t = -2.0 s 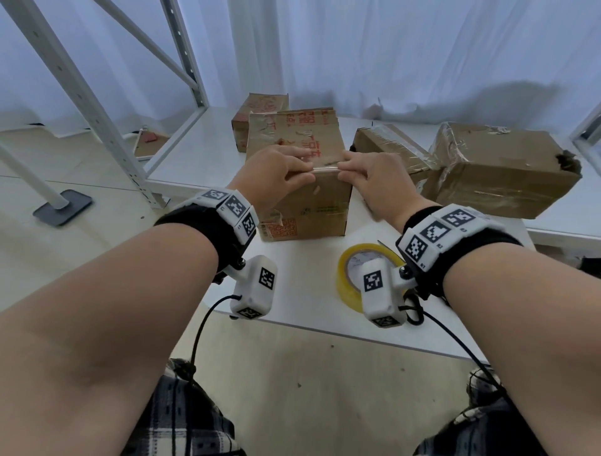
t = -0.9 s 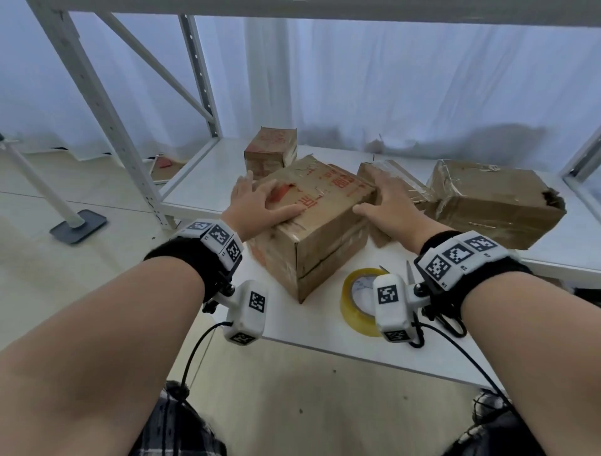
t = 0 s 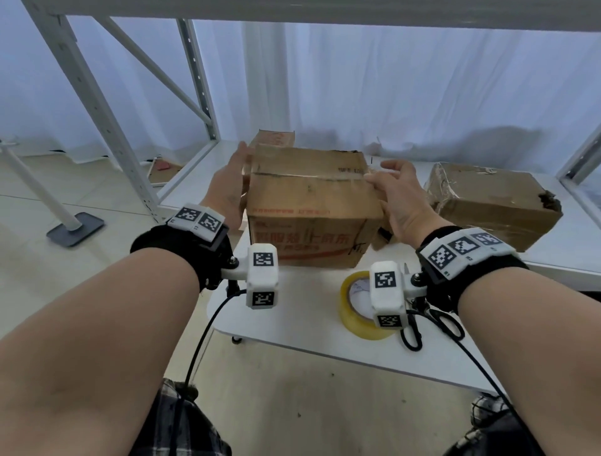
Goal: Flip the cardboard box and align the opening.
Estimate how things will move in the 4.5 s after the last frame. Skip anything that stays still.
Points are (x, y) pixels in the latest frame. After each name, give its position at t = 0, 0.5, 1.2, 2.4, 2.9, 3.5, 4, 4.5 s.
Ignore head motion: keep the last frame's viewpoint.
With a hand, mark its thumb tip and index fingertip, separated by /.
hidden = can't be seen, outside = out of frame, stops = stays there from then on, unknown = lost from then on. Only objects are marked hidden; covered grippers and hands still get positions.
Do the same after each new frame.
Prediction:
cardboard box with red print: (313, 205) (309, 222) (318, 199) (303, 217) (304, 216) (315, 213) (315, 214) (319, 193)
left hand: (251, 145)/(262, 167) (289, 184)/(277, 180) (310, 178)/(265, 145) (310, 195)/(307, 191) (321, 226)/(315, 211) (320, 227)/(321, 223) (319, 228)/(293, 206) (305, 237)/(304, 227)
right hand: (364, 174)/(378, 165) (336, 236)/(337, 191) (361, 182)/(367, 177) (353, 187)/(345, 203) (346, 215)/(339, 208) (355, 220)/(354, 220) (341, 230)/(346, 235) (356, 236)/(356, 235)

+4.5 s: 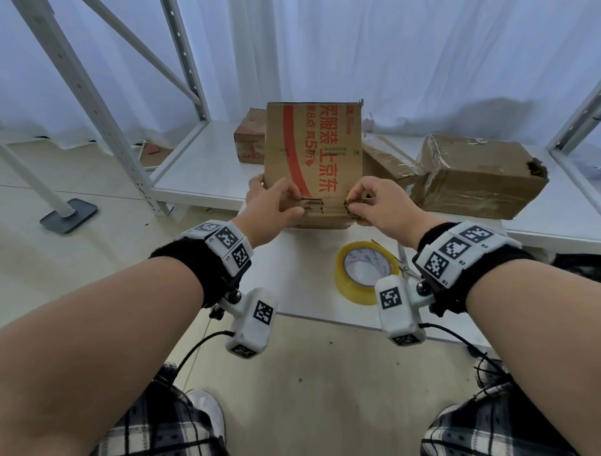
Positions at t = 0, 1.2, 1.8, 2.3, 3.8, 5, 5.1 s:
left hand: (301, 208)/(299, 199) (319, 200)/(312, 204) (326, 198)/(313, 201) (326, 202)/(311, 205) (325, 191)/(312, 198) (322, 187)/(310, 196) (322, 187)/(309, 195)
right hand: (350, 206)/(349, 204) (345, 211)/(346, 201) (346, 199)/(358, 186) (342, 192)/(354, 196) (347, 190)/(348, 191) stops

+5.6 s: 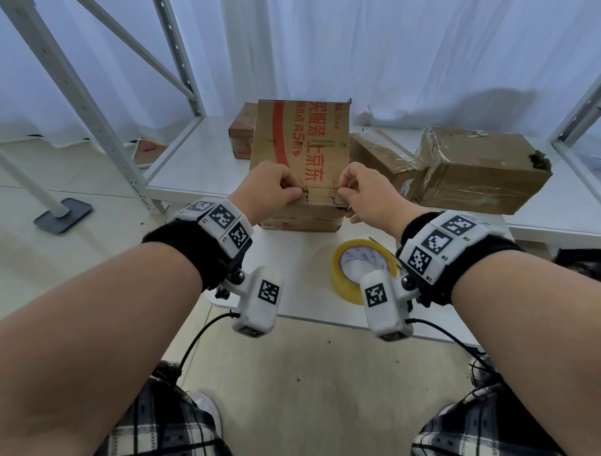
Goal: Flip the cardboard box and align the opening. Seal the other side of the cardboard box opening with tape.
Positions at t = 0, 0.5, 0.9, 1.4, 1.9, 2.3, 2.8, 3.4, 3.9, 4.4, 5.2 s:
cardboard box with red print: (300, 163) (300, 162) (300, 163) (301, 163) (301, 165) (298, 181) stops
yellowish roll of packing tape: (362, 270) (362, 270) (362, 270) (362, 270) (362, 270) (362, 270) (362, 270) (362, 270) (362, 270) (368, 265) (340, 181)
left hand: (301, 187)/(299, 189) (304, 186)/(304, 189) (300, 181)/(296, 184) (300, 183)/(285, 173) (293, 180)/(266, 163) (292, 172)/(260, 165) (298, 169)/(260, 163) (275, 151)/(264, 159) (375, 247)/(362, 237) (355, 281)/(353, 272) (354, 177)/(362, 168)
right hand: (340, 185)/(338, 187) (322, 186)/(323, 184) (323, 187)/(323, 189) (323, 189)/(324, 183) (338, 178)/(339, 171) (340, 174)/(338, 174) (339, 178)/(337, 169) (340, 176)/(351, 171) (395, 234)/(401, 240) (410, 292)/(410, 265) (391, 164)/(382, 135)

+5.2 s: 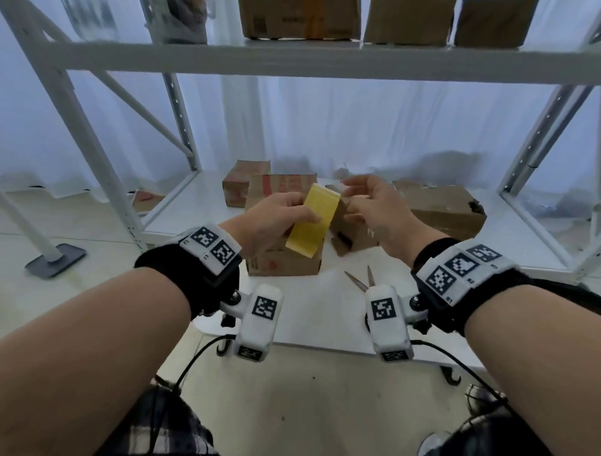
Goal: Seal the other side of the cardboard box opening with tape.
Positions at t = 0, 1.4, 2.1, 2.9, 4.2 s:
yellowish roll of packing tape: (313, 221) (315, 233) (307, 235) (310, 263) (277, 292)
left hand: (321, 216)/(327, 210) (328, 215)/(322, 220) (327, 217)/(315, 219) (323, 241)/(321, 229) (311, 262)/(301, 224)
right hand: (349, 207)/(342, 187) (344, 205)/(342, 213) (331, 192)/(337, 212) (339, 244)/(339, 245) (349, 183)/(349, 185)

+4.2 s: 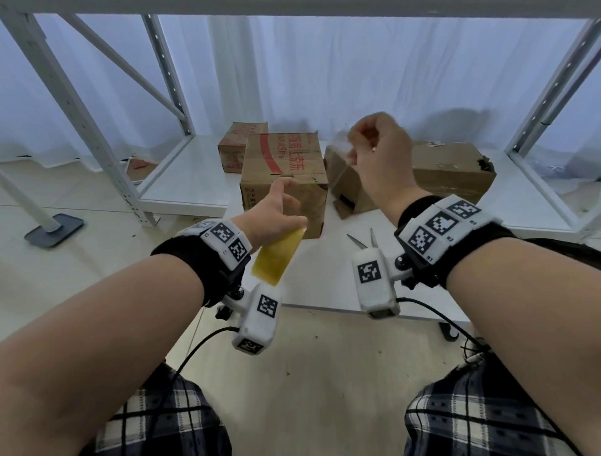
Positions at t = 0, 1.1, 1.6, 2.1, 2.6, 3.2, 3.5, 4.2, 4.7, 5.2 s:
yellowish roll of packing tape: (279, 254) (306, 271) (308, 270) (315, 274) (317, 272) (317, 270) (315, 271) (303, 266) stops
left hand: (314, 222)/(303, 183) (325, 245)/(316, 225) (327, 250)/(322, 223) (336, 253)/(349, 232) (337, 248)/(347, 231) (341, 254)/(357, 233) (337, 256)/(352, 237) (321, 242)/(334, 233) stops
right hand: (354, 136)/(354, 137) (355, 154)/(355, 156) (370, 162)/(369, 164) (377, 177)/(376, 178) (376, 167)/(376, 168) (384, 194)/(382, 195) (363, 220)/(363, 222) (341, 232)/(343, 234) (365, 232)/(369, 233) (376, 278)/(394, 261)

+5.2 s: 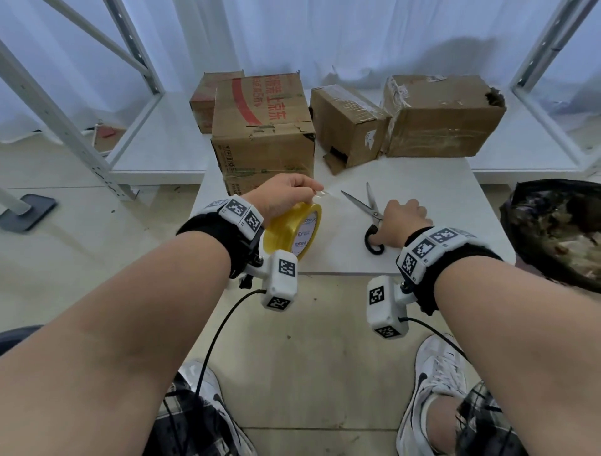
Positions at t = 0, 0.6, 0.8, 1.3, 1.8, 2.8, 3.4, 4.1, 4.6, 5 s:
black-handled scissors: (377, 216) (384, 206) (383, 200) (379, 227) (365, 221) (369, 220) (398, 223) (396, 204) stops
right hand: (374, 236)/(393, 216) (383, 214)/(394, 210) (361, 203)/(375, 217) (369, 233)/(373, 248) (355, 227)/(360, 238) (354, 227)/(365, 236) (384, 240)/(414, 243) (318, 198)/(320, 206) (320, 206)/(309, 199) (316, 202)/(311, 203)

